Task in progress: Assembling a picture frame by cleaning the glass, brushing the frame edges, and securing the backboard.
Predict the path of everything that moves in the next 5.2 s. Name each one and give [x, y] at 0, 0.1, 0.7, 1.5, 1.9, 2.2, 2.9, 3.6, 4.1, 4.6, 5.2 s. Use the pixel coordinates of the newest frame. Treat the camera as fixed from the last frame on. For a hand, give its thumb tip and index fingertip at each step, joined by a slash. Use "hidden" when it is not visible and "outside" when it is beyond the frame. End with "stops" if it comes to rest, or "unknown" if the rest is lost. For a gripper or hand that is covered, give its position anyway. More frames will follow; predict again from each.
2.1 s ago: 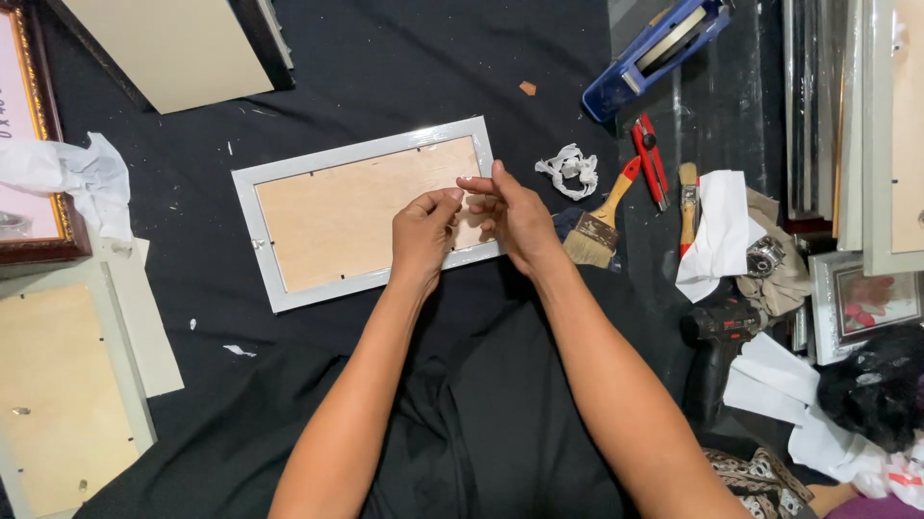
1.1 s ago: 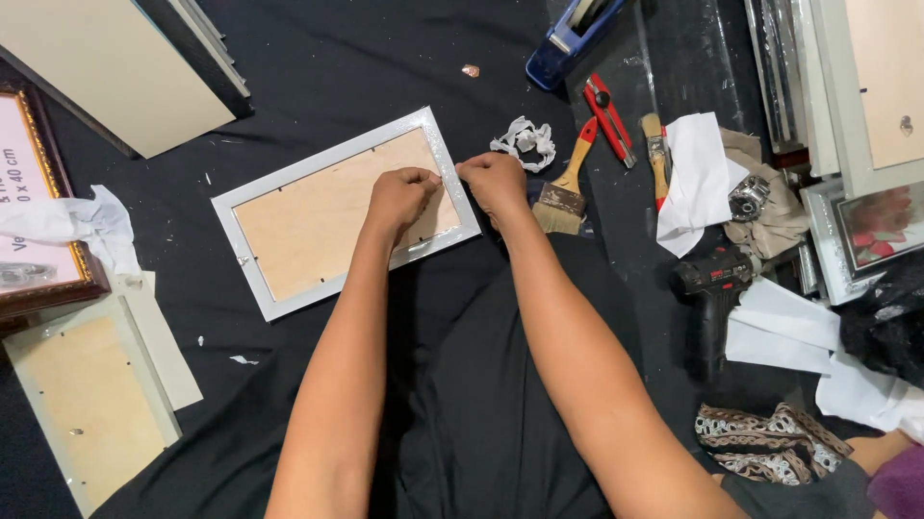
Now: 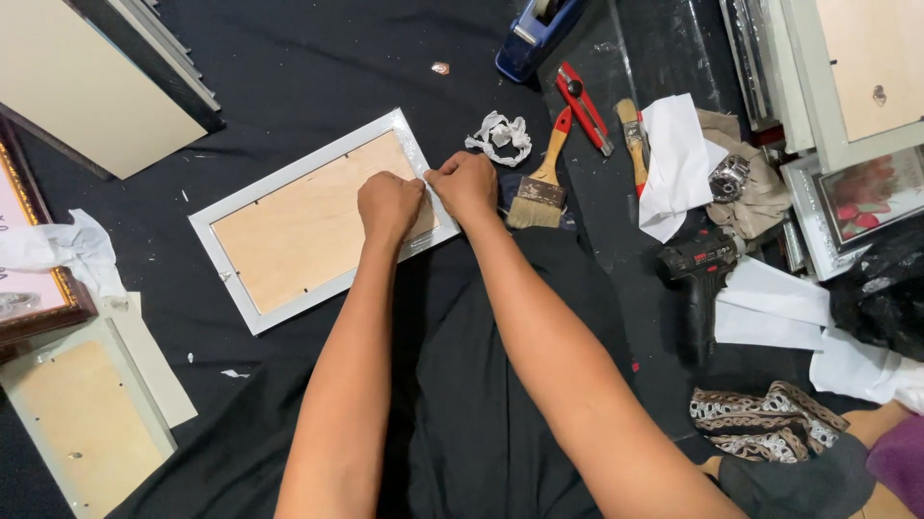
strip of clear tape: hidden hidden hidden hidden hidden hidden [538, 33] [328, 265] [335, 255] [247, 252] [220, 260]
left hand: [416, 187]/[404, 195] [415, 186]/[402, 195] [416, 183]/[399, 216] [277, 308]/[270, 291] [298, 292]/[265, 256] [298, 290]/[256, 246] [280, 284]/[226, 235] [236, 279]/[218, 278] [249, 273]/[241, 279] [251, 274]/[244, 274] [236, 282]/[235, 288]
right hand: [431, 176]/[441, 180] [433, 176]/[440, 180] [435, 176]/[443, 179] [565, 56]/[560, 49] [530, 10]/[529, 11] [555, 18]/[548, 26] [544, 49]/[548, 62] [419, 225]/[413, 217] [427, 219]/[423, 206] [270, 264]/[236, 229] [225, 264]/[207, 247]

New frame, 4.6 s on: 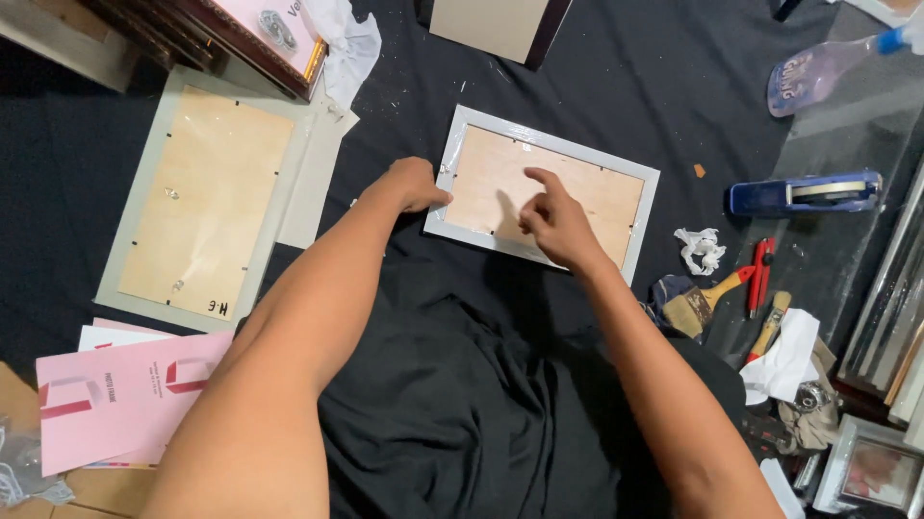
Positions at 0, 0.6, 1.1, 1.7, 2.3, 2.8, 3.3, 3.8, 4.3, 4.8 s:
wide paintbrush with red-tipped wooden handle: [703, 315] [703, 315] [703, 315] [703, 315] [703, 315] [730, 295] [793, 293] [707, 266] [682, 162] [590, 142]
strip of clear tape: [484, 187] [448, 174] [451, 173] [460, 174] hidden hidden hidden hidden hidden hidden
left hand: [447, 200]/[428, 193] [440, 198]/[424, 199] [424, 203]/[421, 207] [447, 197]/[432, 191] [489, 189]/[458, 153] [608, 339]/[608, 282] [571, 328]/[572, 267] [565, 320]/[568, 265] [570, 318]/[569, 263] [567, 304]/[569, 264]
right hand: [526, 216]/[527, 173] [459, 182]/[451, 158] [446, 180]/[457, 159] [455, 182]/[477, 160] [708, 286]/[722, 294] [735, 294]/[742, 301] [814, 274]/[814, 274] [713, 254]/[711, 255] [669, 160]/[678, 151] [579, 144]/[586, 135]

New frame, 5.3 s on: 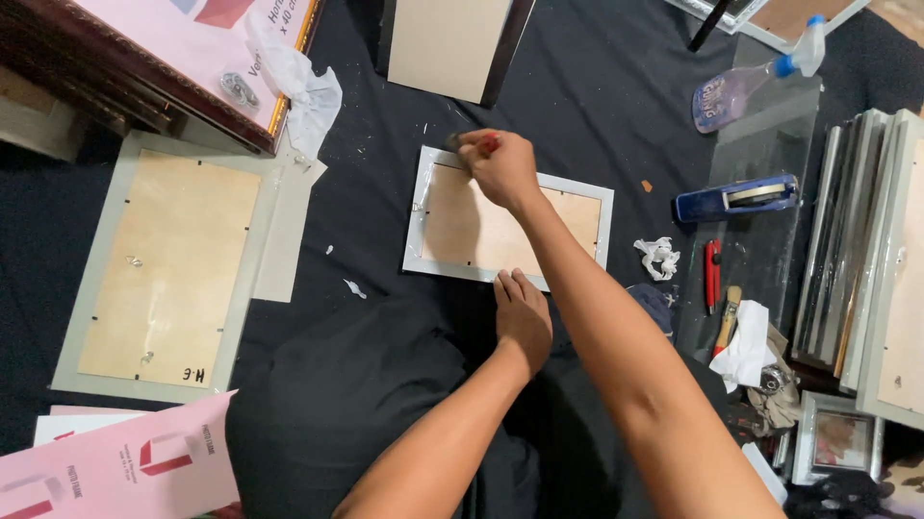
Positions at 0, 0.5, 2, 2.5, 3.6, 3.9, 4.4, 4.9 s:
wide paintbrush with red-tipped wooden handle: [472, 146] [453, 169] [644, 294] [681, 281] [671, 184] [617, 161] [497, 129] [458, 212]
left hand: [537, 316]/[530, 283] [538, 315]/[528, 277] [563, 365]/[556, 307] [550, 353]/[541, 291] [546, 349]/[535, 289] [536, 344]/[531, 287] [527, 317]/[530, 280] [532, 316]/[531, 278]
right hand: [463, 150]/[459, 143] [443, 169]/[444, 162] [651, 288]/[645, 291] [684, 276]/[680, 284] [682, 178]/[682, 190] [620, 157]/[615, 161] [503, 130]/[497, 116] [461, 210]/[453, 207]

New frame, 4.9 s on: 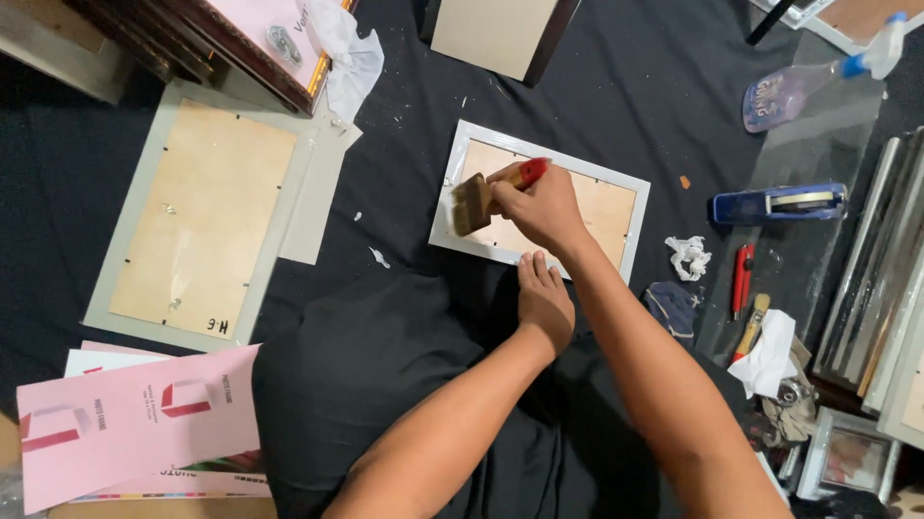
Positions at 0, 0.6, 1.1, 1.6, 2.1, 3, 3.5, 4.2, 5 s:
wide paintbrush with red-tipped wooden handle: [492, 192] [605, 262] [532, 201] [496, 195] [520, 127] [638, 273] [728, 312] [742, 296] [742, 296]
dark blue rag with pale stitching: [671, 308] [671, 308] [671, 308] [671, 308] [671, 308] [671, 308] [671, 308] [686, 316] [636, 309]
left hand: [552, 305]/[554, 266] [544, 322]/[555, 279] [559, 305]/[564, 277] [571, 304]/[568, 279] [568, 305]/[569, 280] [563, 343]/[561, 286] [571, 345]/[570, 286] [614, 342]/[610, 286] [602, 283]/[596, 298]
right hand: [497, 190]/[487, 186] [597, 267]/[596, 255] [533, 200]/[527, 192] [498, 171]/[502, 194] [517, 118]/[514, 118] [642, 258]/[636, 262] [686, 306]/[702, 295] [659, 305]/[661, 295] [635, 307]/[644, 274]

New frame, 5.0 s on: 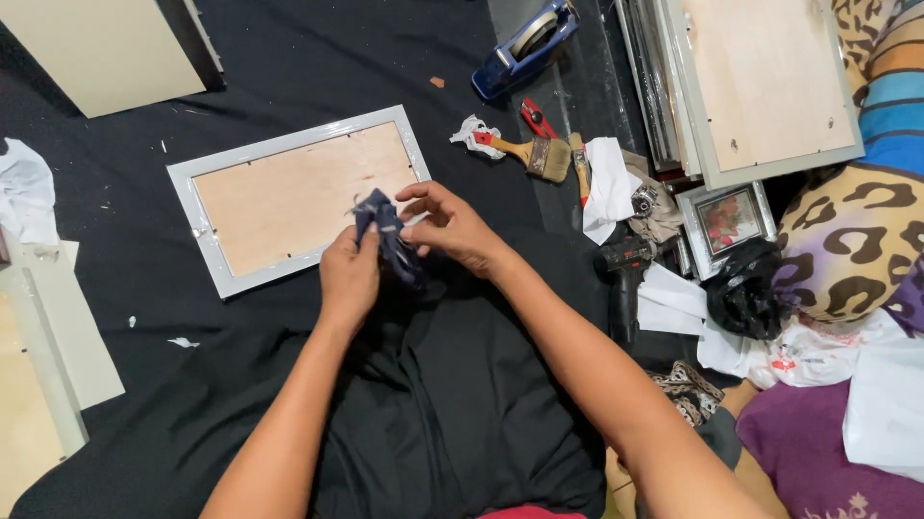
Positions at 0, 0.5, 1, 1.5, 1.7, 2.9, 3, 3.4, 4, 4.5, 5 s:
dark blue rag with pale stitching: [390, 238] [451, 175] [418, 175] [423, 226] [409, 223] [405, 281] stops
strip of clear tape: hidden hidden hidden hidden hidden hidden hidden hidden [511, 64] [507, 69] [345, 214]
left hand: [369, 228]/[381, 243] [382, 271]/[362, 220] [373, 289]/[349, 238] [324, 216]/[266, 157] [219, 235]/[184, 194] [322, 297]/[313, 232] [323, 294]/[311, 231] [328, 293]/[315, 230] [323, 290]/[307, 223] [319, 281]/[290, 214] [354, 297]/[319, 251]
right hand: [401, 232]/[400, 195] [451, 168]/[454, 148] [427, 178]/[419, 173] [425, 226]/[430, 222] [407, 231]/[423, 229] [511, 52]/[504, 63] [510, 56]/[507, 61] [499, 71]/[500, 77] [505, 70]/[509, 81] [510, 74]/[509, 89] [353, 208]/[340, 203]

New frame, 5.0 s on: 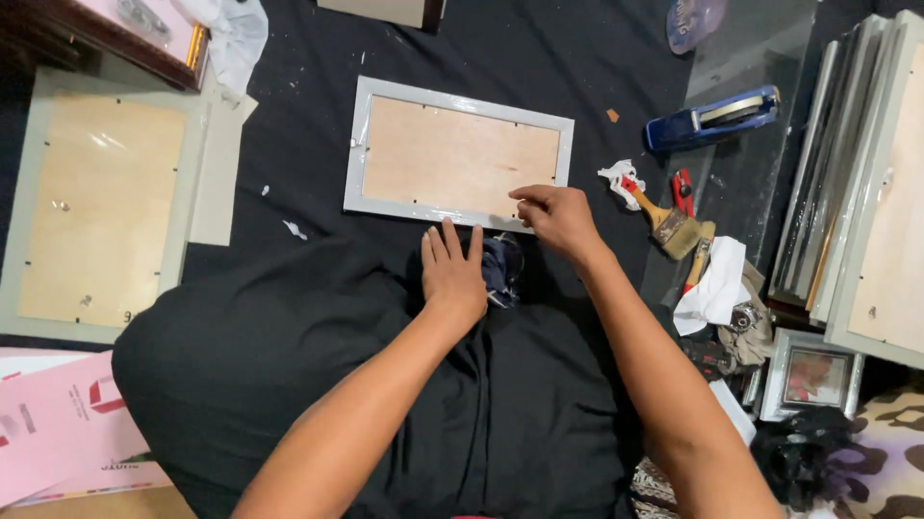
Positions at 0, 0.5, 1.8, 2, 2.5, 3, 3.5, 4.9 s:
wide paintbrush with red-tipped wooden handle: [663, 219] [663, 219] [663, 219] [663, 219] [663, 219] [699, 262] [768, 234] [688, 188]
crumpled white scrap: [622, 182] [622, 182] [622, 182] [622, 182] [622, 182] [622, 182] [708, 213] hidden
strip of clear tape: [515, 208] [455, 212] hidden hidden hidden hidden hidden hidden
left hand: [482, 283]/[474, 228] [490, 280]/[473, 224] [500, 284]/[476, 223] [499, 290]/[463, 227] [543, 323]/[546, 286] [533, 287]/[542, 245] [526, 305]/[539, 245] [514, 305]/[510, 243]
right hand: [526, 206]/[515, 196] [477, 219]/[449, 193] [515, 181]/[513, 161] [626, 204]/[629, 198] [636, 231]/[647, 211] [666, 222]/[673, 216] [717, 238]/[763, 206] [679, 184]/[675, 187]

